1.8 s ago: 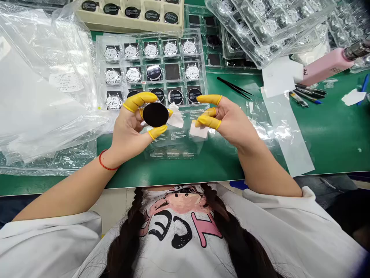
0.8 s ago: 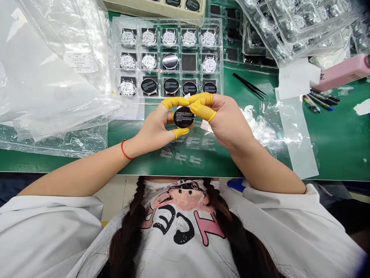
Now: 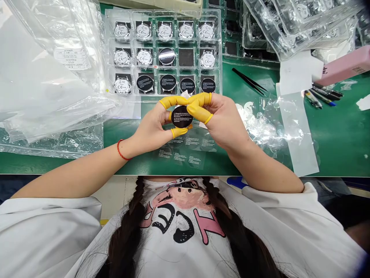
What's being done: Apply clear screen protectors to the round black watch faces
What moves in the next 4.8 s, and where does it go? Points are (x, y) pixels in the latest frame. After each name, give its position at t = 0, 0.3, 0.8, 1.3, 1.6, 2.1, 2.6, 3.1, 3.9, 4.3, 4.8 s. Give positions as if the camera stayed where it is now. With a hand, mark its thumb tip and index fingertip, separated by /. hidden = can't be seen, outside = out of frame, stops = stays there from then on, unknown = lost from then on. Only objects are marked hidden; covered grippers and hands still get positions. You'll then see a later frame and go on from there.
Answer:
round black watch: (182, 117) (182, 116) (182, 116) (183, 117) (182, 118) (181, 117) (176, 110) (181, 114) (182, 119) (185, 122) (185, 118)
yellow and white scraper card: (208, 122) (208, 122) (208, 122) (213, 104) (185, 111) (182, 123) (181, 127) (186, 119) (183, 114) (190, 104) (204, 109)
round clear printed screen protector: (182, 117) (182, 116) (182, 116) (183, 117) (181, 120) (180, 115) (176, 110) (181, 114) (180, 121) (185, 122) (185, 118)
left hand: (192, 133)/(188, 103) (192, 133)/(187, 103) (189, 132)/(187, 105) (190, 133)/(186, 107) (188, 133)/(184, 108) (190, 134)/(187, 108) (188, 130)/(179, 100) (188, 128)/(182, 103) (188, 131)/(183, 107) (193, 136)/(187, 110) (194, 133)/(188, 106)
right hand: (183, 105)/(186, 110) (184, 105)/(188, 110) (206, 111)/(210, 106) (218, 109)/(212, 107) (187, 116)/(184, 114) (192, 118)/(182, 121) (193, 126)/(182, 126) (193, 122)/(187, 118) (191, 119)/(182, 115) (197, 106)/(191, 102) (196, 115)/(192, 100)

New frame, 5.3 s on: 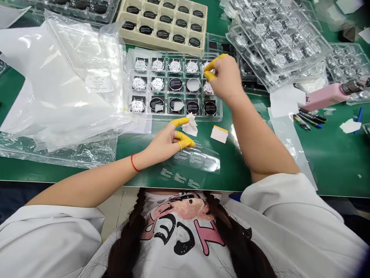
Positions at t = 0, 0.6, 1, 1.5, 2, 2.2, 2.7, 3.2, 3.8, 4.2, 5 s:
round black watch: (209, 87) (189, 130) (191, 140) (196, 150) (188, 135) (187, 136) (187, 135) (187, 130) (185, 128) (184, 126) (191, 134)
white wiping cloth: (190, 125) (190, 125) (190, 125) (190, 125) (190, 144) (185, 130) (188, 127) (199, 125) stops
round clear printed screen protector: hidden hidden hidden hidden hidden hidden hidden hidden hidden (198, 127) (192, 134)
left hand: (193, 143)/(190, 122) (191, 125)/(193, 123) (198, 155)/(199, 126) (197, 164)/(202, 143) (193, 150)/(191, 126) (194, 148)/(189, 127) (196, 146)/(189, 126) (195, 141)/(187, 120) (194, 140)/(185, 118) (194, 138)/(184, 115) (198, 146)/(194, 124)
right hand: (203, 75)/(202, 76) (195, 129)/(192, 125) (191, 139)/(189, 141) (209, 126)/(207, 121) (192, 140)/(191, 139) (189, 132)/(183, 129) (190, 124)/(186, 121) (208, 126)/(198, 124) (216, 123)/(204, 120) (206, 128)/(204, 128) (193, 128)/(198, 133)

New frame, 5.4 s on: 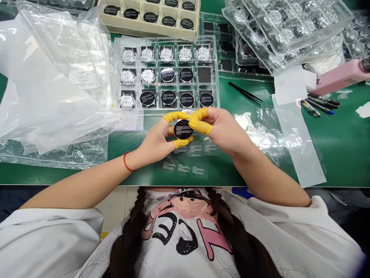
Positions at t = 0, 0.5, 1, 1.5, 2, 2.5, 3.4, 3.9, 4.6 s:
yellow and white scraper card: hidden hidden hidden (217, 118) (186, 118) (187, 135) (183, 133) (182, 141) (183, 141)
left hand: (191, 142)/(188, 119) (190, 142)/(187, 119) (191, 141)/(185, 118) (191, 142)/(185, 120) (189, 143)/(186, 121) (192, 144)/(186, 121) (189, 139)/(182, 118) (182, 142)/(181, 118) (187, 143)/(186, 121)
right hand: (183, 124)/(191, 126) (185, 124)/(190, 125) (199, 119)/(199, 114) (218, 121)/(217, 123) (189, 119)/(188, 118) (196, 131)/(188, 136) (189, 136)/(185, 133) (190, 138)/(186, 140) (193, 138)/(187, 140)

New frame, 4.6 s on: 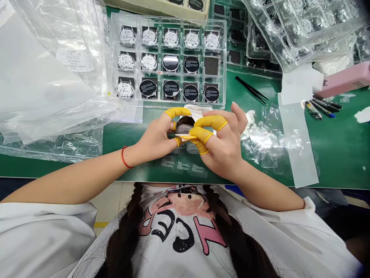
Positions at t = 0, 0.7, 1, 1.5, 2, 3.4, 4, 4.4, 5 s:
round black watch: (185, 126) (184, 128) (184, 129) (185, 130) (184, 124) (212, 64) stops
round black watch: (212, 41) (212, 41) (212, 41) (212, 41) (212, 41) (213, 38) (190, 128) (187, 133) (185, 132)
yellow and white scraper card: (186, 137) (187, 125) (190, 120) (202, 109) (209, 128) stops
round clear printed screen protector: (185, 126) (183, 131) (184, 130) (185, 130) (184, 124) (212, 64) stops
left hand: (189, 139)/(189, 115) (194, 141)/(190, 117) (194, 142)/(189, 118) (199, 147)/(191, 121) (196, 140)/(189, 115) (189, 131)/(189, 120) (198, 142)/(193, 111) (194, 147)/(198, 118) (192, 146)/(194, 121)
right hand: (196, 134)/(190, 136) (197, 125)/(190, 126) (200, 122)/(192, 122) (208, 111)/(200, 106) (218, 113)/(211, 115) (204, 49)/(212, 34) (195, 123)/(197, 118) (192, 129)/(193, 128) (233, 117)/(237, 115)

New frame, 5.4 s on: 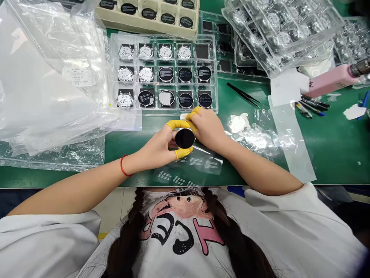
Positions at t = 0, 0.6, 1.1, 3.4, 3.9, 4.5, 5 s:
round black watch: (184, 138) (183, 132) (180, 130) (185, 115) (182, 124) (183, 131) (182, 131)
white wiping cloth: (185, 117) (175, 141) (174, 137) hidden hidden (186, 127) (178, 128)
left hand: (192, 152)/(188, 129) (189, 146)/(186, 124) (188, 144)/(183, 121) (194, 128)/(177, 103) (189, 134)/(183, 108) (192, 142)/(185, 118) (191, 145)/(187, 122)
right hand: (190, 121)/(187, 121) (182, 140)/(173, 144) (180, 138)/(172, 139) unknown

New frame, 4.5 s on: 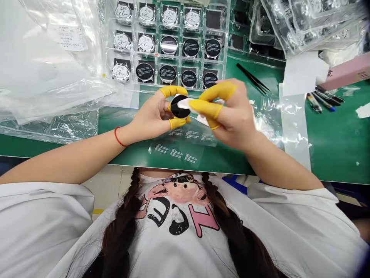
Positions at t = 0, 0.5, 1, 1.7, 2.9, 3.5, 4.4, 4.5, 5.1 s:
round black watch: (180, 107) (181, 111) (181, 112) (180, 109) (171, 98) (182, 108) stops
white wiping cloth: (184, 103) (177, 108) (172, 128) (184, 101) (246, 87) stops
round clear printed screen protector: hidden hidden hidden hidden hidden (189, 96) (182, 108) stops
left hand: (190, 124)/(185, 97) (189, 127)/(187, 102) (189, 132)/(186, 103) (189, 126)/(185, 98) (187, 113)/(174, 82) (191, 124)/(185, 97) stops
right hand: (204, 104)/(191, 105) (186, 113)/(177, 119) (184, 125)/(173, 129) (196, 108)/(182, 104) (193, 104)/(190, 102) (201, 85)/(207, 91) (182, 97)/(188, 102) (182, 97)/(188, 102) (182, 100)/(189, 102)

